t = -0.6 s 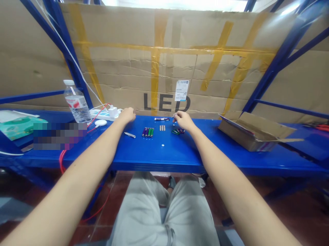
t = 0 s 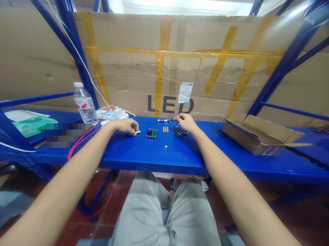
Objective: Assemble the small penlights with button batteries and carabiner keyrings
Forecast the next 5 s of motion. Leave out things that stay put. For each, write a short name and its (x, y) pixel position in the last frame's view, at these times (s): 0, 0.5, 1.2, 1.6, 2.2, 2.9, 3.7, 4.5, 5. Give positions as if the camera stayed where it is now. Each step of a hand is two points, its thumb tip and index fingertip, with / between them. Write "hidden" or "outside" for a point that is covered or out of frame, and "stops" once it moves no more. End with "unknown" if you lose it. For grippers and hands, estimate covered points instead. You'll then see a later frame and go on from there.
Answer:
silver penlight barrel: (136, 133) (144, 131) stops
penlight cap with silver carabiner: (177, 122) (177, 122) (176, 121) (172, 120) (169, 120) (170, 120) (186, 118) (185, 119) (187, 121)
left hand: (135, 136)/(137, 132) (143, 132)/(147, 130) (145, 123)/(148, 122) (170, 121)/(170, 120) (166, 120)/(167, 120) (168, 123)/(170, 123) (143, 126)/(144, 126) (146, 127)/(148, 129) (146, 124)/(148, 126)
right hand: (177, 118)/(178, 122) (177, 118)/(178, 123) (176, 119)/(176, 124) (170, 118)/(171, 121) (169, 121)/(164, 119) (171, 122)/(166, 119) (185, 120)/(183, 119) (185, 121)/(183, 120) (187, 123)/(187, 121)

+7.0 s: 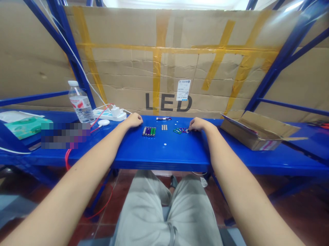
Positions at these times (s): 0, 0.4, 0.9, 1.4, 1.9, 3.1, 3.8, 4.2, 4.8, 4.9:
black penlight barrel: hidden hidden (160, 118) (158, 120) (162, 116) (168, 119) (162, 120) (161, 118) (167, 118) (167, 118)
penlight cap with black carabiner: hidden hidden hidden (163, 120) (166, 117) (172, 120) (171, 117) (177, 115) stops
left hand: (141, 123)/(142, 124) (141, 123)/(142, 124) (157, 120)/(161, 120) (155, 122)/(155, 122) (160, 115)/(162, 115) (168, 120)/(169, 122) (168, 117)/(168, 120) (161, 119)/(161, 120) (162, 121)/(164, 123) (162, 121)/(164, 123)
right hand: (189, 130)/(190, 130) (189, 131)/(190, 130) (193, 126)/(192, 127) (191, 122)/(191, 123) (171, 116)/(170, 111) (171, 119)/(172, 123) (172, 116)/(169, 119) (177, 114)/(175, 116) (179, 116)/(177, 118) (179, 116)/(177, 118)

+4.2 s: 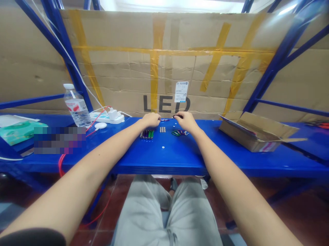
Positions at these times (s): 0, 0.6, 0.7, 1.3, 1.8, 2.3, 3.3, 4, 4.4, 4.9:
penlight cap with black carabiner: (175, 117) (177, 118) (177, 118) (178, 119) (168, 120) hidden hidden hidden hidden hidden
right hand: (175, 116)/(173, 118) (177, 118)/(175, 120) (177, 118)/(175, 120) (179, 118)/(176, 118) (169, 121)/(165, 123) (163, 125)/(162, 126) (167, 124)/(164, 124) (165, 123)/(162, 122) (164, 123)/(162, 124) (165, 124)/(165, 125)

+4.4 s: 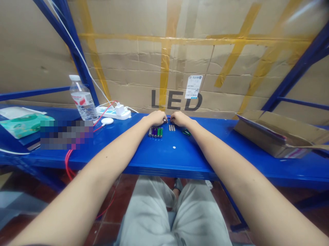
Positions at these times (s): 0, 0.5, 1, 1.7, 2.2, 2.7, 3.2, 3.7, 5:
black penlight barrel: (164, 120) (168, 120) (168, 121) (168, 121) (168, 120) (152, 111) (141, 127) (145, 127) (147, 130)
penlight cap with black carabiner: hidden hidden hidden hidden hidden (186, 116) (195, 117) (192, 120) (191, 120)
left hand: (163, 122)/(167, 122) (165, 122)/(171, 123) (166, 123)/(171, 124) (166, 124)/(170, 125) (167, 123)/(170, 125) (154, 110)/(156, 111) (142, 126)/(145, 124) (145, 129)/(147, 127) (145, 126)/(148, 123)
right hand: (172, 121)/(170, 122) (174, 122)/(174, 122) (174, 123)/(174, 123) (174, 123)/(174, 124) (174, 123)/(174, 124) (189, 117)/(181, 116) (198, 116)/(191, 112) (192, 117)/(186, 115) (189, 120)/(185, 117)

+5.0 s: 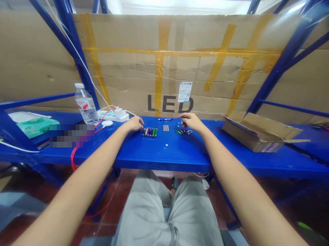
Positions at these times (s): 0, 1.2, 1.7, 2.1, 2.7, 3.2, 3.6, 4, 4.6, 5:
penlight cap with black carabiner: (182, 122) (168, 125) (166, 123) (166, 123) (166, 121) (166, 121) (166, 121) (166, 121) (168, 120) (189, 115)
left hand: (142, 128)/(144, 125) (168, 126)/(165, 122) (166, 124)/(164, 123) (165, 124)/(163, 123) (165, 124)/(164, 123) (165, 123)/(164, 122) (166, 124)/(164, 123) (166, 124)/(164, 123) (165, 122)/(165, 120) (143, 119)/(145, 118)
right hand: (181, 121)/(177, 118) (165, 127)/(170, 121) (167, 126)/(165, 123) (166, 126)/(161, 124) (165, 125)/(162, 126) (165, 124)/(161, 125) (166, 123)/(162, 125) (167, 123)/(163, 125) (169, 123)/(166, 123) (189, 115)/(187, 120)

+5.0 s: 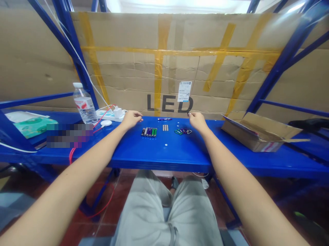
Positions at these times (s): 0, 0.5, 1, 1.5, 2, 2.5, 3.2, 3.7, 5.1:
penlight cap with black carabiner: (189, 115) (190, 116) (190, 116) (196, 124) (197, 131) (194, 132) (193, 132) stops
left hand: (142, 119)/(144, 118) (144, 127)/(144, 126) (144, 127)/(146, 128) (142, 123)/(142, 125) stops
right hand: (189, 115)/(187, 120) (190, 116)/(190, 121) (190, 116)/(188, 121) (196, 124)/(196, 125) (199, 129)/(196, 128) (198, 133)/(197, 133) (194, 135)/(194, 132) stops

